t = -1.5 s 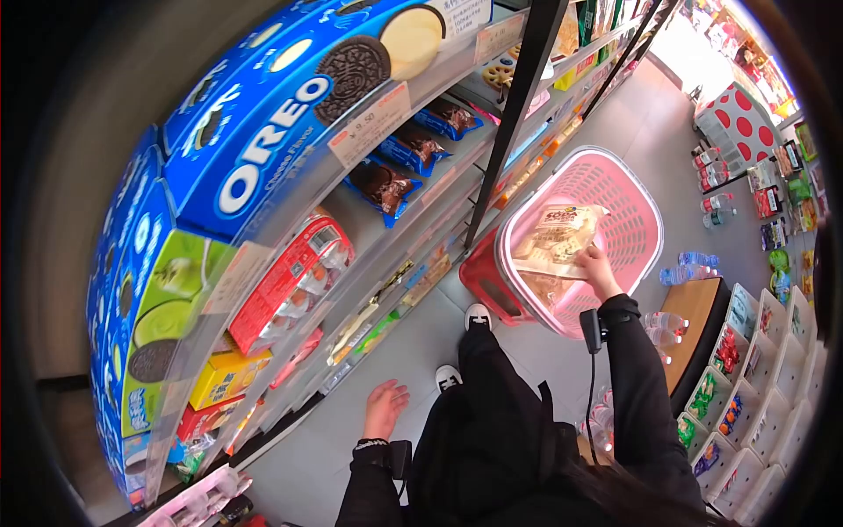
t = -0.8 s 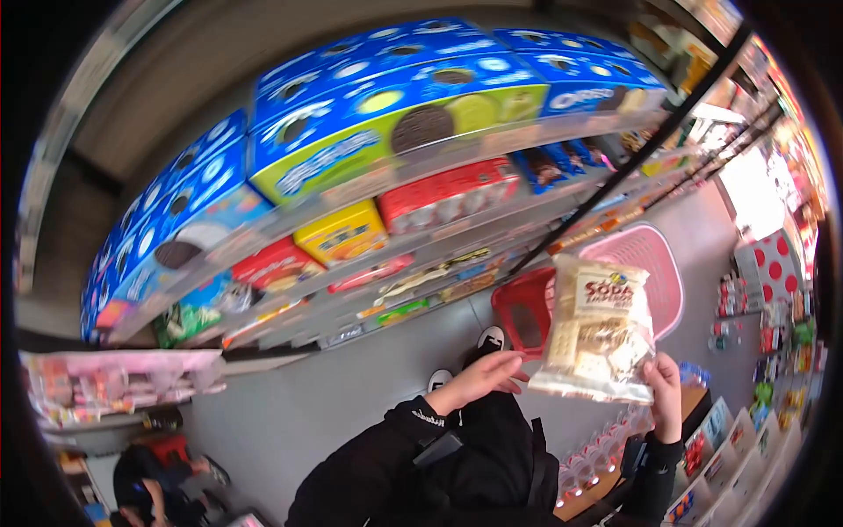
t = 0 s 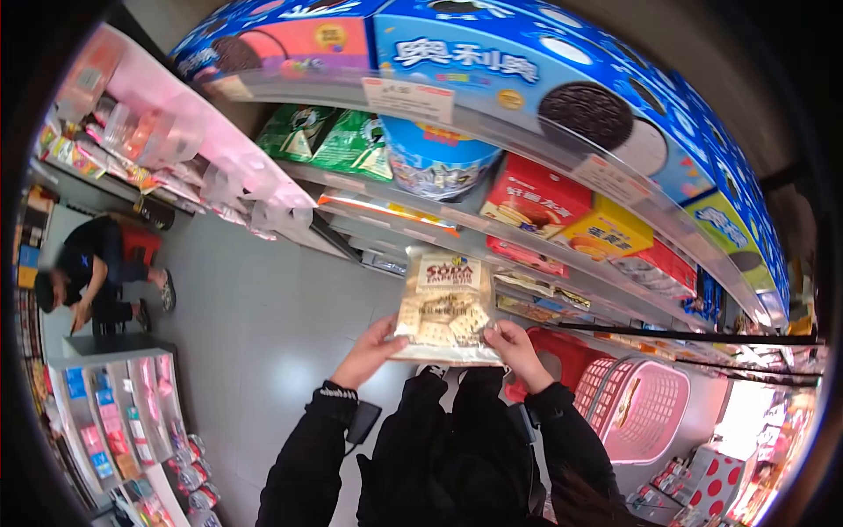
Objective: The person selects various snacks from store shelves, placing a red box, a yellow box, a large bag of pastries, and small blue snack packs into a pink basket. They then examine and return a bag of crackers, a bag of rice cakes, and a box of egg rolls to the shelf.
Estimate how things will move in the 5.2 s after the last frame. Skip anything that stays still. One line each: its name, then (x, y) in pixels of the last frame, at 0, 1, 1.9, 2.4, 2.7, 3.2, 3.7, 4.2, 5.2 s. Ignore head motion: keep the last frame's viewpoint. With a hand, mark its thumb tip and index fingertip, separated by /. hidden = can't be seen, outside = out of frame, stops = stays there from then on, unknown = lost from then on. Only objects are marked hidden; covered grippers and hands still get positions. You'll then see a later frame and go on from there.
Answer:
bag of soda crackers: (445, 307) (441, 265) (442, 253) stops
bag of soda crackers: (628, 399) (628, 399) (628, 399) (628, 399) (628, 399) (631, 398) (640, 396) (637, 393) (543, 422)
left hand: (407, 339)/(409, 314) (407, 266)/(406, 262) (416, 333)/(416, 324) (421, 359)/(417, 354) (480, 362)/(475, 355) (493, 385)/(489, 379) (525, 385)/(522, 378) (514, 394)/(511, 387) (463, 414)/(479, 406)
right hand: (485, 332)/(489, 343) (478, 290)/(484, 277) (600, 398)/(597, 391) (622, 430)/(619, 428) (596, 412)/(594, 412) (621, 408)/(607, 409) (629, 407)/(617, 411) (631, 397)/(627, 394) (575, 427)/(568, 404)

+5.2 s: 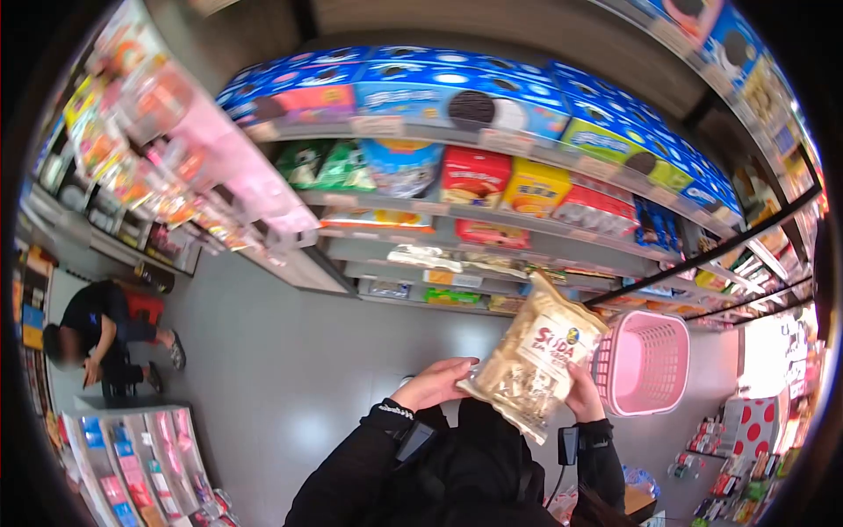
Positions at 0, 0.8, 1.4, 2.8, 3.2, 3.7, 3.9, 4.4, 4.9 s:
bag of soda crackers: (535, 356) (370, 325) (367, 265) (367, 244) stops
left hand: (465, 367)/(479, 365) (339, 362)/(347, 349) (336, 268)/(340, 268) (345, 318)/(348, 313) (312, 384)/(316, 377) (353, 399)/(358, 391) (393, 395)/(396, 387) (513, 398)/(514, 393) (509, 363)/(509, 362)
right hand: (572, 365)/(561, 351) (396, 310)/(390, 315) (400, 271)/(399, 272) (394, 290)/(390, 288) (418, 330)/(414, 323) (471, 394)/(465, 382) (518, 400)/(510, 388) (599, 411)/(594, 403) (561, 392)/(555, 387)

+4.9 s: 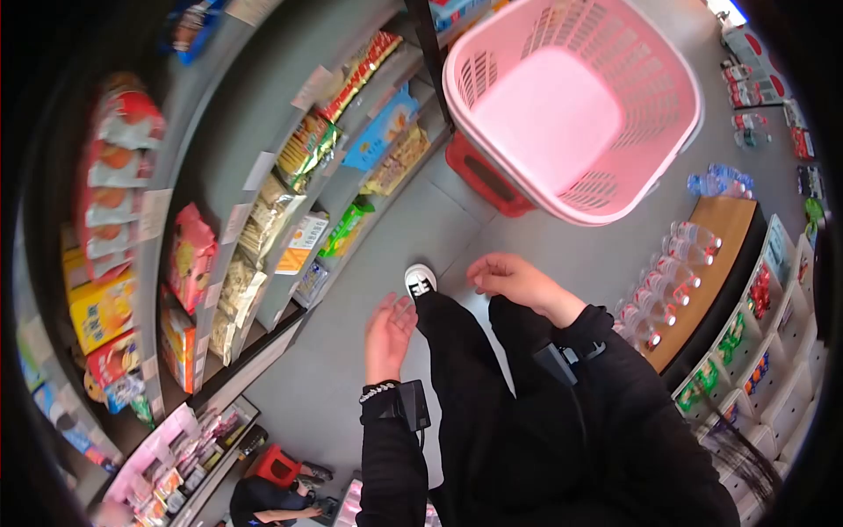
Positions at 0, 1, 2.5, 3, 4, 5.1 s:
white and yellow egg roll pack: (302, 242) (298, 244) (435, 245) (588, 84) (535, 111) (535, 111)
left hand: (387, 306)/(394, 295) (280, 266)/(279, 262) (370, 317)/(352, 276) (477, 211)/(465, 170) (406, 295)/(413, 283) (267, 258)/(265, 263)
right hand: (478, 281)/(469, 276) (317, 228)/(317, 215) (511, 244)/(517, 187) (650, 73)/(638, 75) (555, 81)/(563, 71) (324, 242)/(324, 224)

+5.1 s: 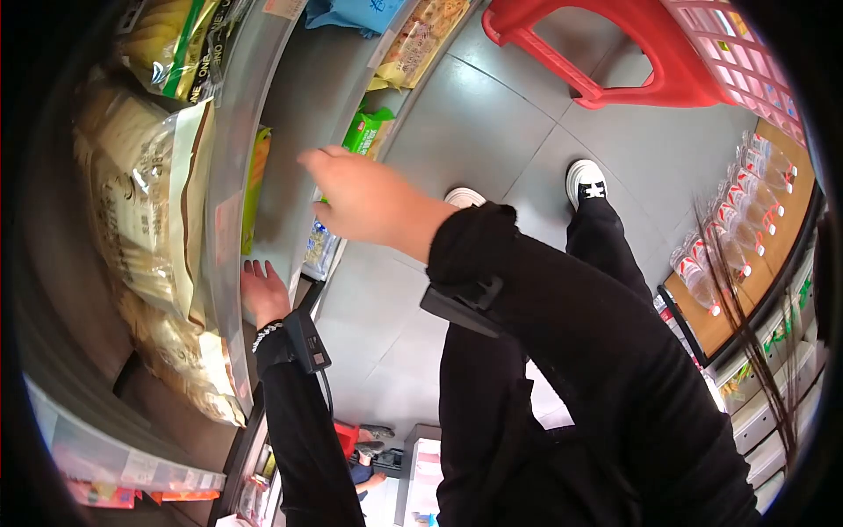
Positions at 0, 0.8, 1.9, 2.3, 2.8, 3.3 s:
white and yellow egg roll pack: (256, 188) (277, 206) hidden hidden hidden hidden
left hand: (231, 260)/(236, 262) (257, 282)/(266, 268) unknown
right hand: (322, 205)/(313, 164) (283, 194)/(303, 170) unknown

